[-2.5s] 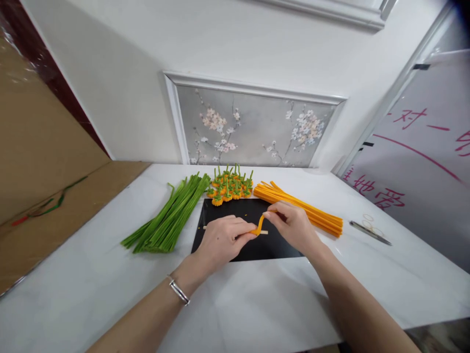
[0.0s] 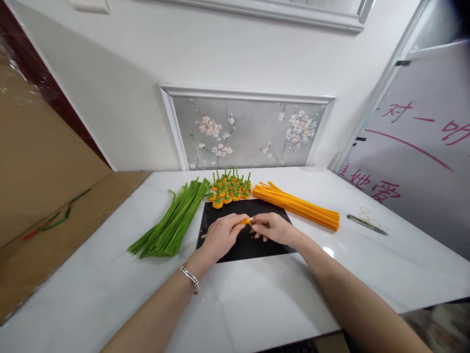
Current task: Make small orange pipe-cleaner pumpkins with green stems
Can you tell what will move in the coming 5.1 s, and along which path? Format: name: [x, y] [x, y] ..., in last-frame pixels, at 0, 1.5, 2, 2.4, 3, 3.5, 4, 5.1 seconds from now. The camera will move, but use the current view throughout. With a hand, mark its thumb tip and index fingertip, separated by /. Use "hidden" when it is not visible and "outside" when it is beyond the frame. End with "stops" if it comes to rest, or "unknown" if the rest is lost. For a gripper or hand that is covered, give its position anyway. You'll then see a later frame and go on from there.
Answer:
left hand: [243, 223]/[251, 218] [246, 225]/[251, 221] [252, 228]/[253, 227] [250, 224]/[255, 221] [249, 216]/[246, 231] [250, 222]/[256, 225] [248, 223]/[254, 219] [251, 225]/[251, 234]
right hand: [253, 228]/[249, 229] [253, 216]/[250, 221] [252, 212]/[257, 220] [252, 216]/[262, 225] [259, 219]/[252, 216] [252, 224]/[251, 220] [252, 220]/[253, 222] [252, 221]/[252, 218]

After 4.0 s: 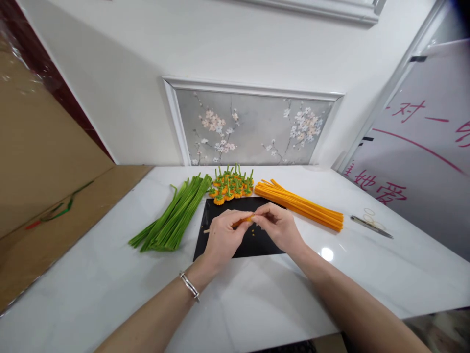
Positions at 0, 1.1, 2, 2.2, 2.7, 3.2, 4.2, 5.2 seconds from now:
orange pipe cleaner: [245, 220] [251, 219] [252, 211] [255, 214] [251, 214] [249, 217] [249, 219] [251, 222]
thin wooden stick: [231, 224] [232, 226] [240, 222] [242, 221] [243, 218] [241, 220] [242, 220] [243, 224]
left hand: [249, 220]/[256, 216] [252, 222]/[253, 232] [255, 217]/[257, 207] [258, 220]/[259, 212] [253, 229]/[255, 212] [248, 221]/[255, 218] [250, 223]/[252, 218] [245, 225]/[250, 225]
right hand: [254, 217]/[255, 219] [254, 219]/[254, 215] [265, 211]/[262, 205] [266, 212]/[262, 208] [271, 205]/[270, 204] [269, 214]/[266, 214] [265, 218]/[259, 217] [263, 220]/[257, 220]

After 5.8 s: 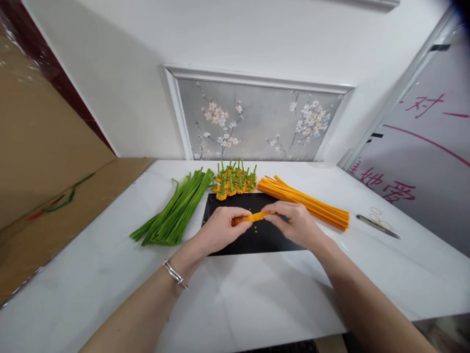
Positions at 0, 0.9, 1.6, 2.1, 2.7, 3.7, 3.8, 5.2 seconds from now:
left hand: [250, 223]/[256, 223] [250, 224]/[248, 235] [250, 223]/[246, 237] [253, 225]/[252, 234] [254, 220]/[255, 220] [245, 218]/[248, 217] stops
right hand: [268, 215]/[261, 215] [260, 221]/[256, 220] [259, 220]/[253, 222] [258, 219]/[250, 219] [269, 210]/[262, 209] [271, 210]/[267, 214] [271, 212]/[265, 215] [267, 212]/[263, 213]

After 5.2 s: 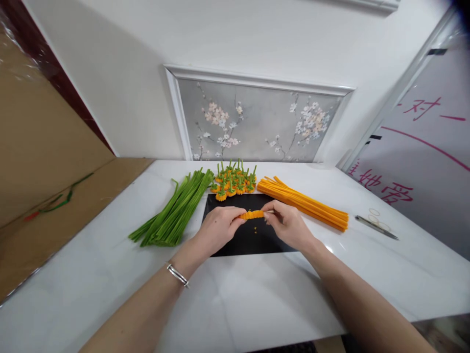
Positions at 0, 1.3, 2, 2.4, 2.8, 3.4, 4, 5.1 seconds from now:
orange pipe cleaner: [250, 215] [239, 219] [237, 211] [244, 214] [247, 225] [255, 220] [254, 222] [251, 218]
thin wooden stick: [246, 216] [252, 217] [268, 206] [270, 210] [265, 211] stops
left hand: [243, 218]/[249, 218] [245, 220]/[252, 217] [242, 216]/[245, 206] [244, 219]/[251, 212] [252, 229]/[254, 215] [253, 219]/[256, 227] [252, 217]/[253, 213] [250, 218]/[254, 212]
right hand: [267, 213]/[263, 214] [270, 215]/[268, 219] [289, 209]/[288, 214] [278, 206]/[279, 204] [253, 221]/[250, 224] [258, 220]/[250, 221] [255, 223]/[248, 228] [185, 231]/[177, 242]

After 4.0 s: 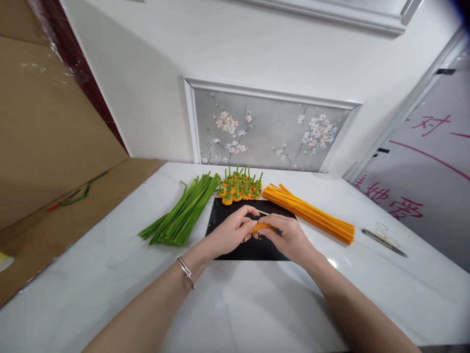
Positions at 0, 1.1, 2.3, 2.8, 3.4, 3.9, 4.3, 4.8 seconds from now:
orange pipe cleaner: [261, 227] [257, 223] [249, 230] [246, 212] [250, 214] [251, 226] [248, 227] [249, 222]
green pipe cleaner: hidden hidden [210, 182] [304, 223] [304, 222] [305, 223] [302, 230] [305, 225]
left hand: [259, 222]/[260, 218] [255, 223]/[259, 217] [253, 234]/[254, 234] [250, 215]/[253, 212] [254, 216]/[257, 213] [260, 232]/[266, 225] [252, 235]/[258, 222] [249, 224]/[253, 221]
right hand: [262, 227]/[254, 232] [194, 231]/[186, 241] [212, 197]/[191, 201] [279, 215]/[265, 211] [280, 216]/[268, 213] [270, 222]/[263, 225] [273, 224]/[263, 213] [275, 219]/[268, 223]

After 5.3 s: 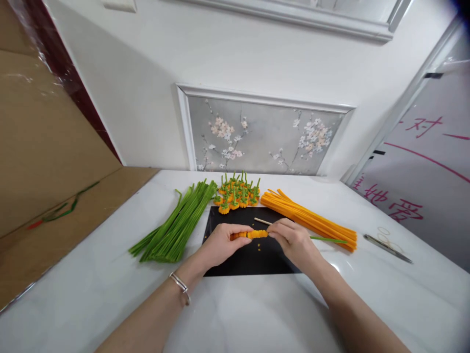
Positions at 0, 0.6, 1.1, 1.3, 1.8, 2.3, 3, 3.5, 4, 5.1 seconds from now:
green pipe cleaner: [303, 236] [295, 239] [295, 240] [295, 240] [296, 239] [296, 240] [292, 240] [289, 241] [288, 236] [280, 237]
left hand: [251, 240]/[256, 231] [253, 238]/[260, 231] [249, 239]/[256, 231] [248, 242]/[254, 226] [244, 234]/[249, 228] [248, 238]/[251, 230] [249, 235]/[251, 228] [251, 237]/[253, 232] [249, 241]/[252, 233] [251, 239]/[255, 241]

